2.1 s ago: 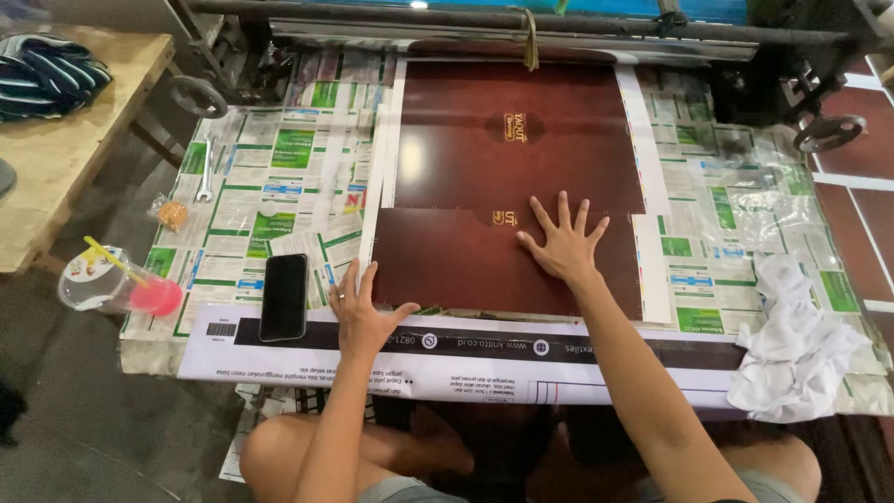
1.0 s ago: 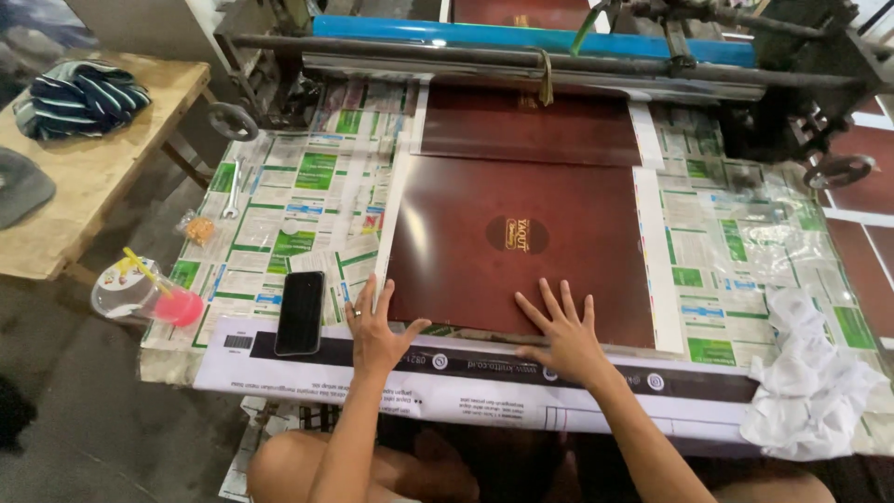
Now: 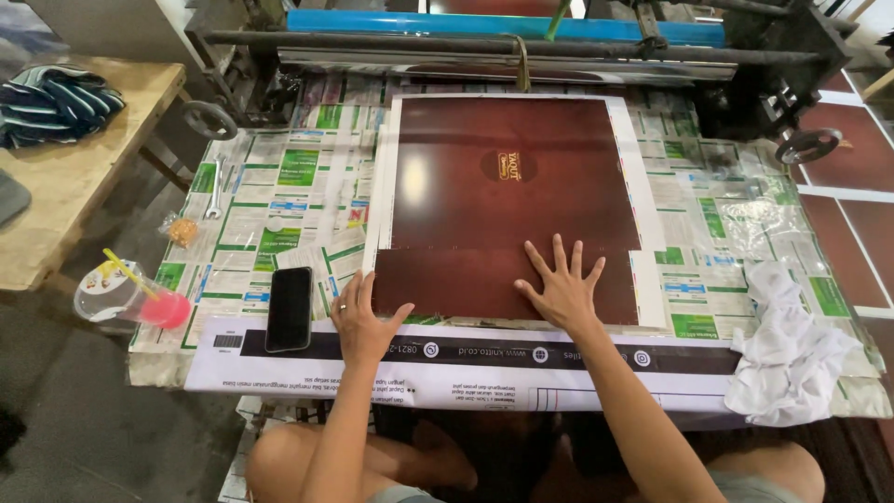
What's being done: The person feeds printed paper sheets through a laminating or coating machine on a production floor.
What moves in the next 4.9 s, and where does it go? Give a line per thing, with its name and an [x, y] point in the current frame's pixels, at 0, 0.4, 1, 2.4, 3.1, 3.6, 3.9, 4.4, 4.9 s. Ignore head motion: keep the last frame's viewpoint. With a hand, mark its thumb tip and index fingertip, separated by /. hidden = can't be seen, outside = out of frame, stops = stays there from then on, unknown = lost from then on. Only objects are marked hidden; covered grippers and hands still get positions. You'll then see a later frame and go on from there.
maroon printed sheet: [508, 166] [508, 136] [506, 103] hidden hidden outside outside outside hidden
maroon printed sheet: [503, 284] [503, 284] [503, 284] [505, 175] [502, 126] [501, 98] [506, 92] stops
maroon printed sheet: hidden hidden hidden [484, 257] [484, 257] [484, 257] [500, 210] [513, 203] [505, 166]
left hand: [412, 308]/[372, 274] [413, 308]/[372, 275] [421, 316]/[370, 272] [413, 307]/[360, 268] [422, 317]/[376, 275] [418, 314]/[374, 277] [417, 311]/[375, 275] [375, 297]/[331, 269] [414, 306]/[365, 268]
right hand: [515, 282]/[528, 244] [515, 248]/[528, 211] [511, 209]/[527, 173] [509, 283]/[523, 242] [512, 226]/[524, 187] [496, 225]/[513, 184] [506, 333]/[512, 280] [520, 319]/[520, 286] [513, 281]/[526, 242]

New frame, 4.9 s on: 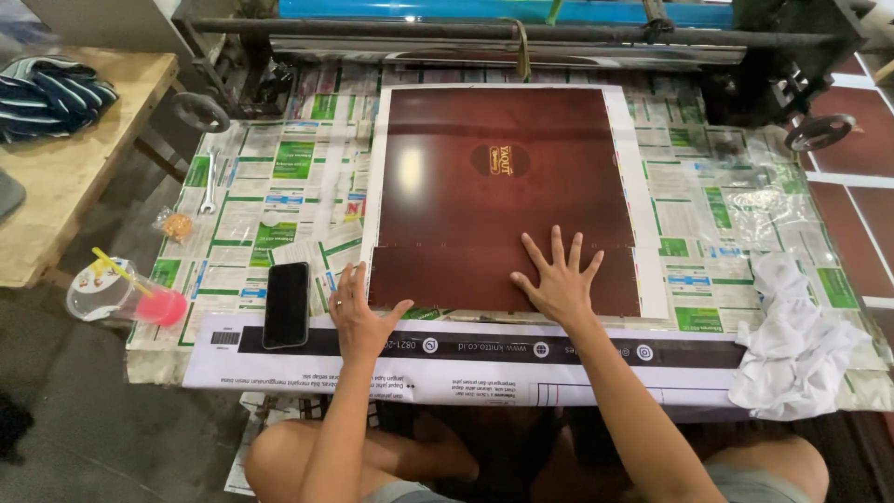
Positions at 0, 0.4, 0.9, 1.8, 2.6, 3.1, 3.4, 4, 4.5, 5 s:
white cloth: [792, 344] [792, 344] [792, 344] [792, 344] [411, 250] [589, 179] [394, 159] [779, 304] [786, 326] [786, 326]
maroon printed sheet: [501, 161] [500, 124] [503, 92] outside stops
maroon printed sheet: [500, 279] [500, 279] [500, 279] [500, 279] [500, 279] [500, 279] [500, 279] [500, 279] [517, 235] [503, 192]
left hand: [412, 302]/[362, 264] [419, 312]/[371, 268] [417, 309]/[373, 267] [403, 297]/[372, 269] [406, 302]/[368, 272] [404, 301]/[365, 271] [405, 299]/[366, 270] [423, 313]/[370, 271] [410, 296]/[366, 263] [389, 290]/[352, 269]
right hand: [512, 276]/[526, 236] [512, 236]/[528, 198] [511, 201]/[526, 165] [692, 288]/[766, 264] [401, 271]/[393, 238] [554, 166]/[591, 148] [378, 186]/[371, 153] [733, 277]/[761, 266] [540, 311]/[526, 275] [531, 296]/[529, 262]

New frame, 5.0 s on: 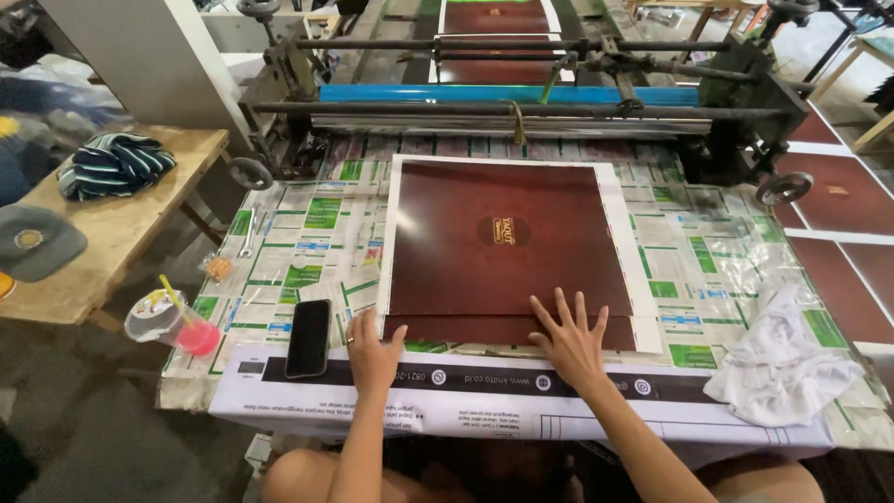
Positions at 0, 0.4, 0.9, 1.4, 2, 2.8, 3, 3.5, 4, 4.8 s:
maroon printed sheet: [503, 231] [495, 204] [493, 170] [475, 63] stops
maroon printed sheet: [503, 331] [503, 331] [503, 331] [503, 331] [505, 264] [501, 264] [506, 241] [494, 246] [514, 196] [513, 162]
left hand: [405, 328]/[372, 308] [410, 329]/[377, 309] [411, 331]/[379, 312] [432, 339]/[376, 306] [436, 347]/[387, 310] [416, 338]/[353, 303] [412, 329]/[354, 304] [409, 333]/[373, 316] stops
right hand: [536, 335]/[534, 302] [524, 311]/[531, 278] [524, 269]/[534, 239] [517, 294]/[527, 256] [536, 359]/[533, 312] [565, 319]/[540, 303] [578, 299]/[556, 286] [514, 354]/[519, 315] [518, 296]/[528, 259] [514, 253]/[530, 221]

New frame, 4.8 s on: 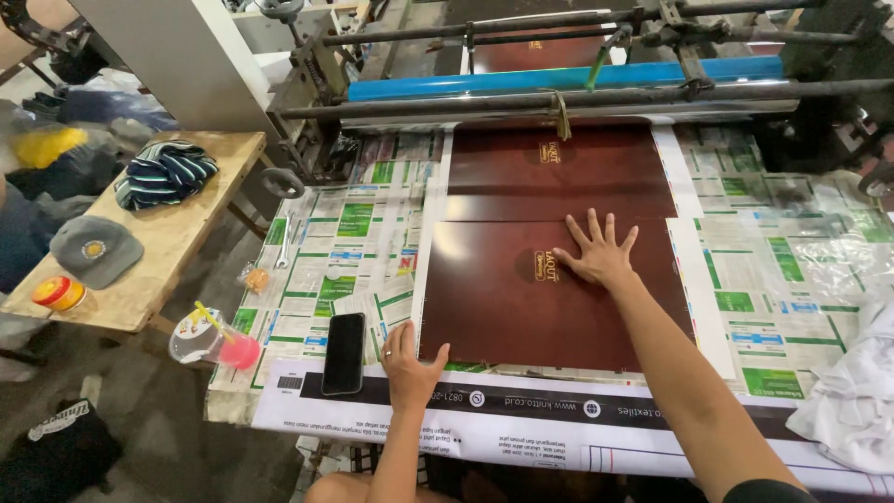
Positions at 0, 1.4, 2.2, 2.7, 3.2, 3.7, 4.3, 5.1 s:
maroon printed sheet: [550, 154] hidden [528, 61] [528, 61] [528, 61] [528, 61] hidden hidden
maroon printed sheet: [546, 277] [541, 261] [541, 185] [537, 154] [522, 66] stops
maroon printed sheet: hidden hidden [530, 285] [530, 285] [536, 269] [548, 247] [548, 197] [546, 155]
left hand: [445, 348]/[409, 323] [447, 346]/[401, 319] [455, 351]/[429, 323] [456, 351]/[427, 323] [457, 353]/[430, 326] [417, 346]/[383, 318] [448, 344]/[426, 320] [447, 344]/[424, 322]
right hand: [553, 253]/[569, 216] [555, 377]/[567, 334] [561, 282]/[572, 246] [555, 248]/[568, 213] [570, 366]/[564, 325] [565, 360]/[570, 324] [553, 308]/[567, 269] [549, 256]/[565, 220]

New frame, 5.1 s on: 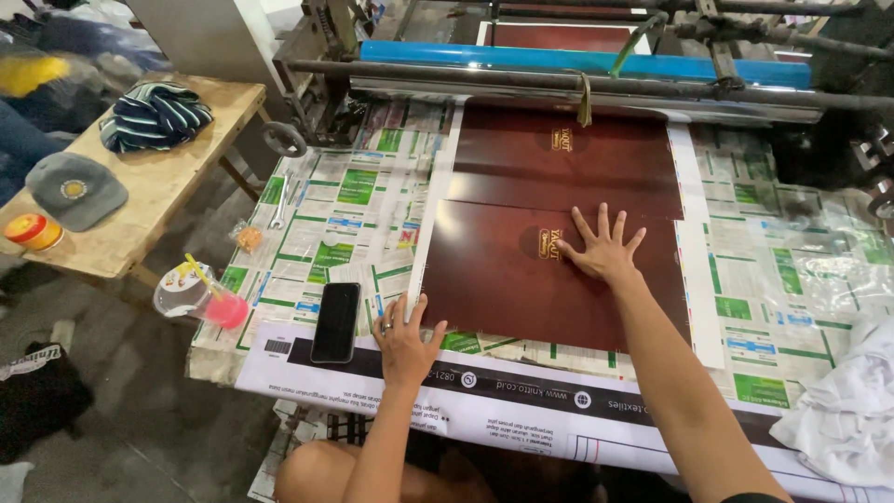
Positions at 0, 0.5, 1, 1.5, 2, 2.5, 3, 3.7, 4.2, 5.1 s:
maroon printed sheet: [562, 141] [561, 40] [561, 40] [561, 40] [561, 40] [561, 40] [561, 40] [561, 40] [561, 40] hidden
maroon printed sheet: [549, 260] [539, 235] [542, 252] [548, 257] [572, 212] [561, 181] [551, 154] [604, 140] stops
maroon printed sheet: hidden hidden [538, 301] [538, 301] [538, 301] [538, 301] [538, 301] [549, 249] [564, 234] [567, 176]
left hand: [444, 322]/[422, 297] [450, 311]/[411, 281] [420, 318]/[378, 291] [456, 326]/[424, 308] [449, 324]/[427, 296] [460, 337]/[430, 304] [454, 333]/[425, 299] [449, 324]/[425, 302] [416, 318]/[387, 292] [453, 325]/[422, 304]
right hand: [556, 245]/[576, 210] [554, 340]/[546, 303] [591, 314]/[583, 302] [563, 360]/[578, 319] [566, 302]/[587, 267] [569, 263]/[585, 229] [560, 247]/[585, 210] [577, 358]/[564, 301] [623, 300]/[609, 278] [568, 282]/[580, 248]

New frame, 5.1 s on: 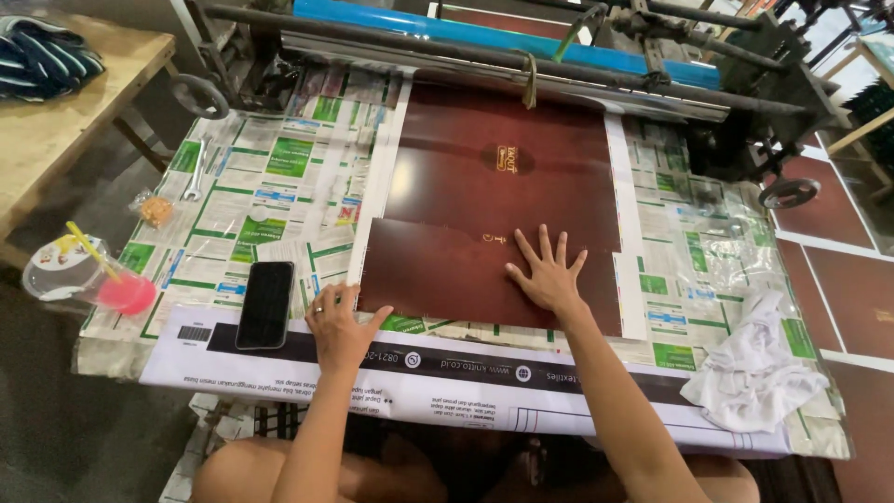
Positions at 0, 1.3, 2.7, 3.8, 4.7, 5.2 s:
maroon printed sheet: [507, 159] [492, 19] stops
maroon printed sheet: [492, 270] [502, 239] [505, 150] outside stops
maroon printed sheet: hidden hidden [488, 266] [489, 235] [500, 205] [509, 161]
left hand: [390, 312]/[356, 291] [390, 313]/[339, 279] [380, 307]/[350, 290] stops
right hand: [506, 266]/[518, 232] [508, 329]/[494, 296] [497, 255]/[513, 218] [492, 339]/[485, 291] [491, 315]/[502, 279] [492, 263]/[508, 228]

